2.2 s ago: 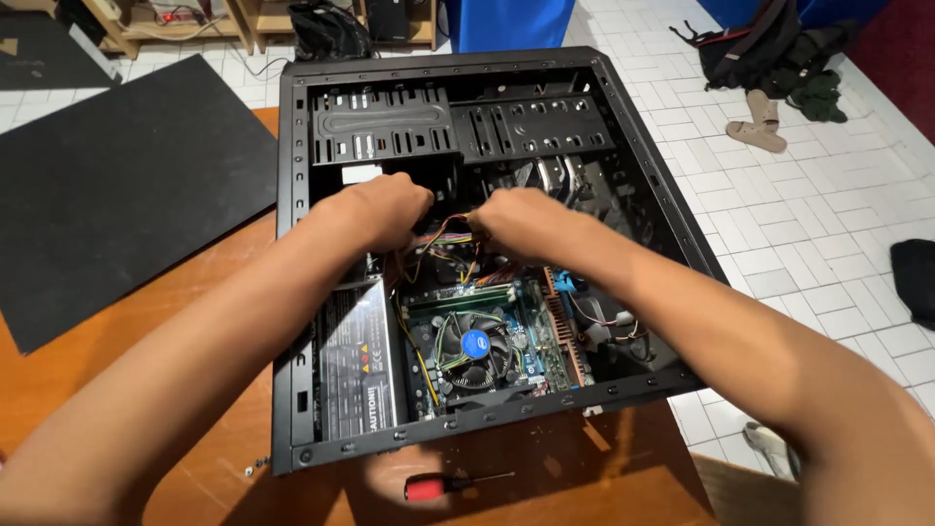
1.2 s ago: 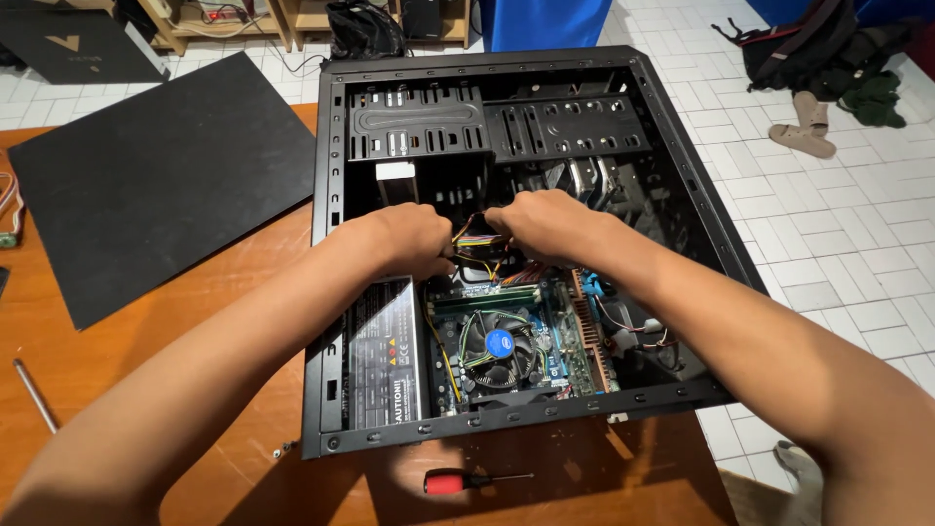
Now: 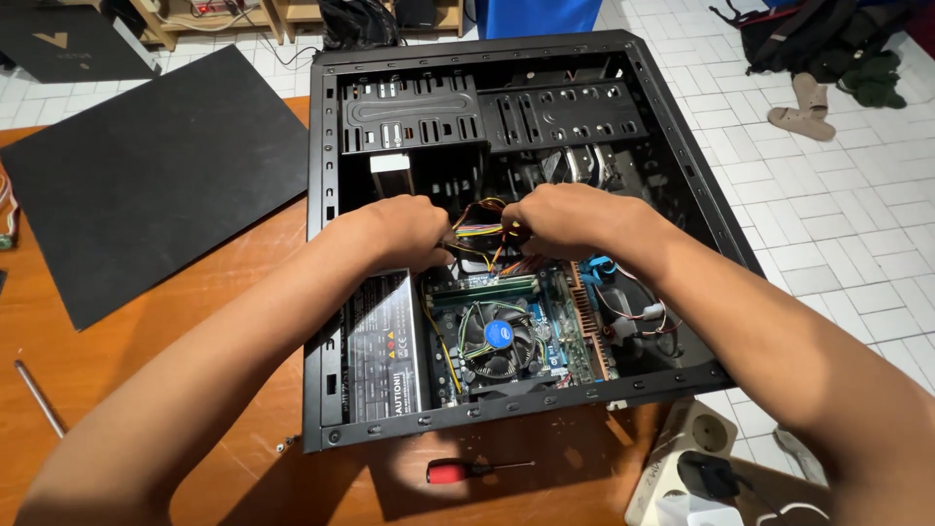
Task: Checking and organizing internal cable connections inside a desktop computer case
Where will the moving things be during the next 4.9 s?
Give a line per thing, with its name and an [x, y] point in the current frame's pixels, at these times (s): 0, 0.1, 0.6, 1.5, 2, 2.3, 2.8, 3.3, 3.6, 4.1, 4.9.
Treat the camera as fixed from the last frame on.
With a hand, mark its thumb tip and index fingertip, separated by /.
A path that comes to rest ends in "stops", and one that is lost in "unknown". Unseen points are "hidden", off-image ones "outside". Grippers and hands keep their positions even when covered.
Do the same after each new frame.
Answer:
coiled blue SATA cable: [602, 267] [602, 267] [602, 267] [602, 267] [593, 253] [595, 248] [606, 248] [613, 248] [611, 251] stops
left hand: [453, 261]/[436, 254] [455, 258]/[438, 251] [453, 259]/[443, 245] [449, 254]/[442, 239] [435, 243]/[435, 215] [422, 248]/[434, 206] [422, 246]/[424, 210] [430, 247]/[427, 212] [432, 248]/[426, 214] [428, 243]/[424, 215] [473, 242]/[466, 224]
right hand: [530, 253]/[521, 232] [528, 255]/[519, 231] [555, 256]/[524, 225] [546, 249]/[529, 223] [583, 237]/[571, 229] [604, 208]/[603, 217] [602, 211]/[599, 220] [605, 222]/[602, 227] [612, 220]/[606, 224] [611, 216]/[602, 216] [537, 243]/[532, 223]

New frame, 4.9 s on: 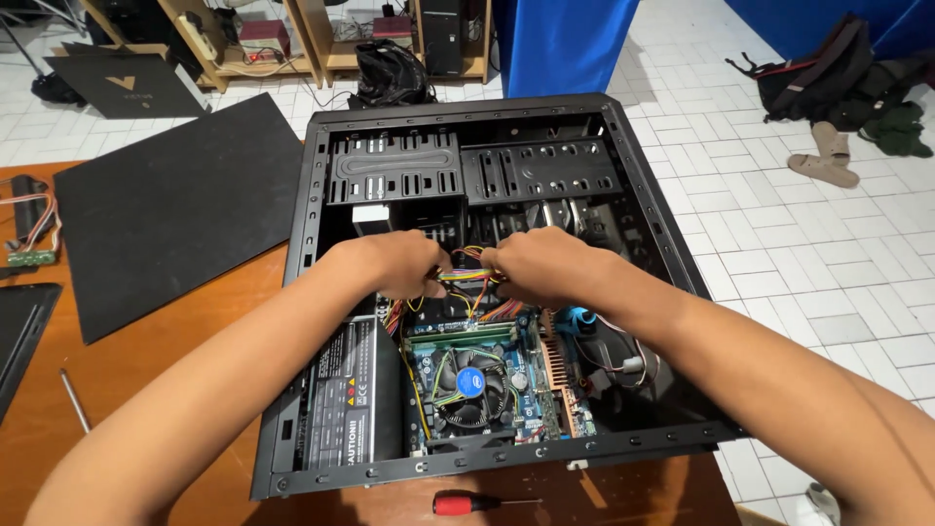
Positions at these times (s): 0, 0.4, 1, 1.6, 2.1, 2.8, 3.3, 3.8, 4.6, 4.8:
coiled blue SATA cable: [581, 317] [581, 317] [581, 317] [581, 317] [581, 317] [560, 307] [563, 299] stops
left hand: [444, 290]/[441, 272] [440, 286]/[440, 272] [440, 281]/[441, 250] [440, 281]/[444, 262] [436, 283]/[434, 261] stops
right hand: [507, 293]/[504, 273] [515, 292]/[508, 262] [515, 293]/[509, 272] [513, 249]/[511, 243] [537, 210]/[540, 200] [554, 254]/[560, 263] [583, 253]/[586, 267] [574, 248]/[582, 262] [580, 255]/[581, 269] [585, 258]/[583, 267]

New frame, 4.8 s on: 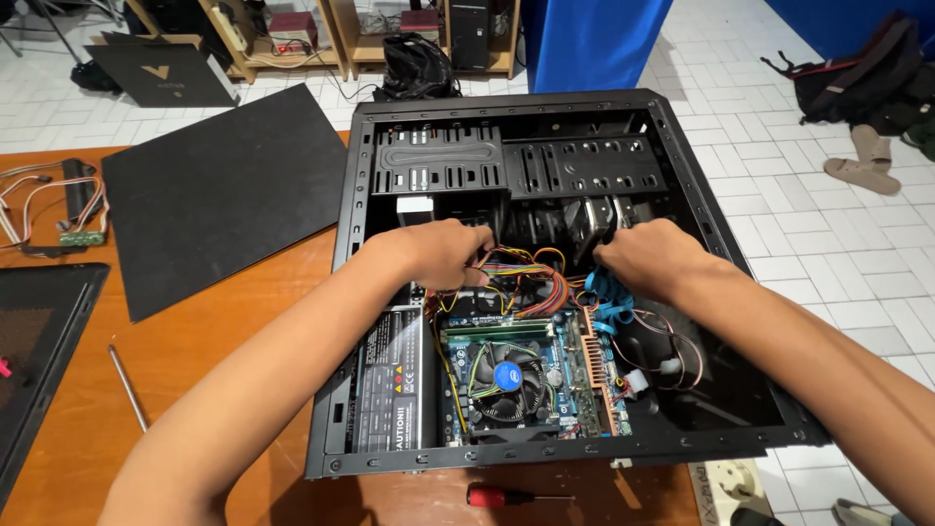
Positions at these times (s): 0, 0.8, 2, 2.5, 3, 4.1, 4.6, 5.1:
multicolored power cable bundle: [523, 270] [519, 271] [491, 271] [487, 271] stops
coiled blue SATA cable: [609, 297] [577, 331] stops
left hand: [486, 282]/[480, 255] [482, 282]/[480, 255] [461, 271]/[460, 258] [411, 206]/[407, 187] [402, 220]/[398, 192] [391, 192]/[396, 194] stops
right hand: [630, 257]/[627, 265] [590, 263]/[604, 266] [530, 273]/[535, 262] [532, 270]/[534, 260] [528, 268]/[537, 266] [537, 283]/[544, 278] [525, 323]/[523, 311] [538, 318]/[538, 308]

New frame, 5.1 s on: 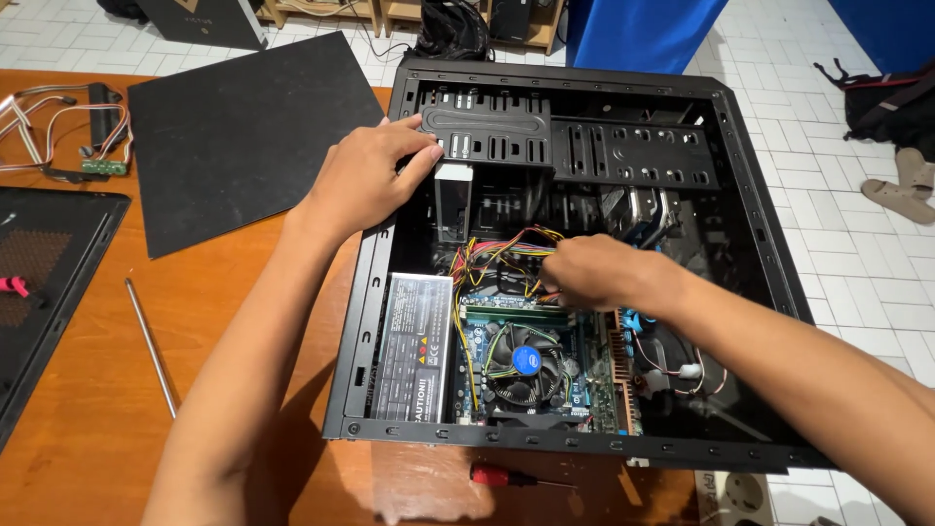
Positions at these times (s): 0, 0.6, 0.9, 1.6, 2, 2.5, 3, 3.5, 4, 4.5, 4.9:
multicolored power cable bundle: [511, 250] [532, 248] [528, 248] [520, 244] [517, 245] [519, 245] [519, 242] [525, 245] [529, 244] [524, 246] [521, 246]
left hand: [437, 152]/[440, 156] [519, 256]/[506, 232] [503, 270]/[496, 251] [484, 261]/[495, 236] [478, 259]/[490, 240] [478, 262]/[493, 241] [478, 261]/[493, 240] [484, 258]/[497, 233] [494, 262]/[491, 240] [495, 261]/[480, 254] [493, 266]/[479, 254]
right hand: [563, 303]/[564, 293] [564, 301]/[565, 292] [565, 300]/[565, 292] [558, 287]/[563, 287] [556, 289]/[562, 289] [553, 286]/[561, 288] [557, 293]/[564, 288] [573, 295]/[573, 286] [568, 298]/[566, 287] [566, 298]/[568, 289] [560, 292]/[565, 287]

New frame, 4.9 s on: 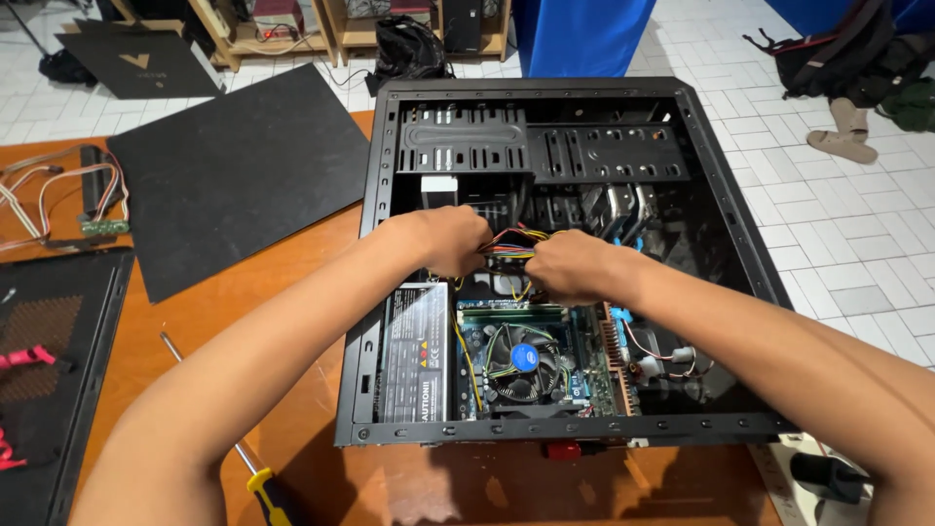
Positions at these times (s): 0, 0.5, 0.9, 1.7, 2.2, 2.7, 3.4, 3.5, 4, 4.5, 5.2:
right hand: [551, 290]/[555, 284] [543, 288]/[553, 284] [550, 301]/[557, 289] [545, 301]/[554, 292] stops

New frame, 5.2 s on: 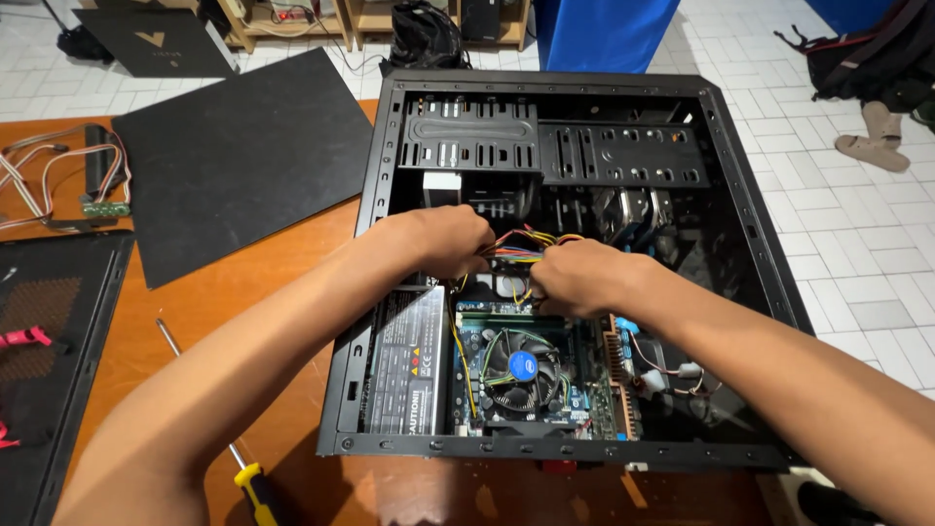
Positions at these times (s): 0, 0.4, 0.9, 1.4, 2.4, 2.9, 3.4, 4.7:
right hand: [544, 310]/[559, 301] [548, 310]/[562, 302] [547, 308]/[560, 301] [547, 309]/[561, 302] [546, 290]/[564, 294] stops

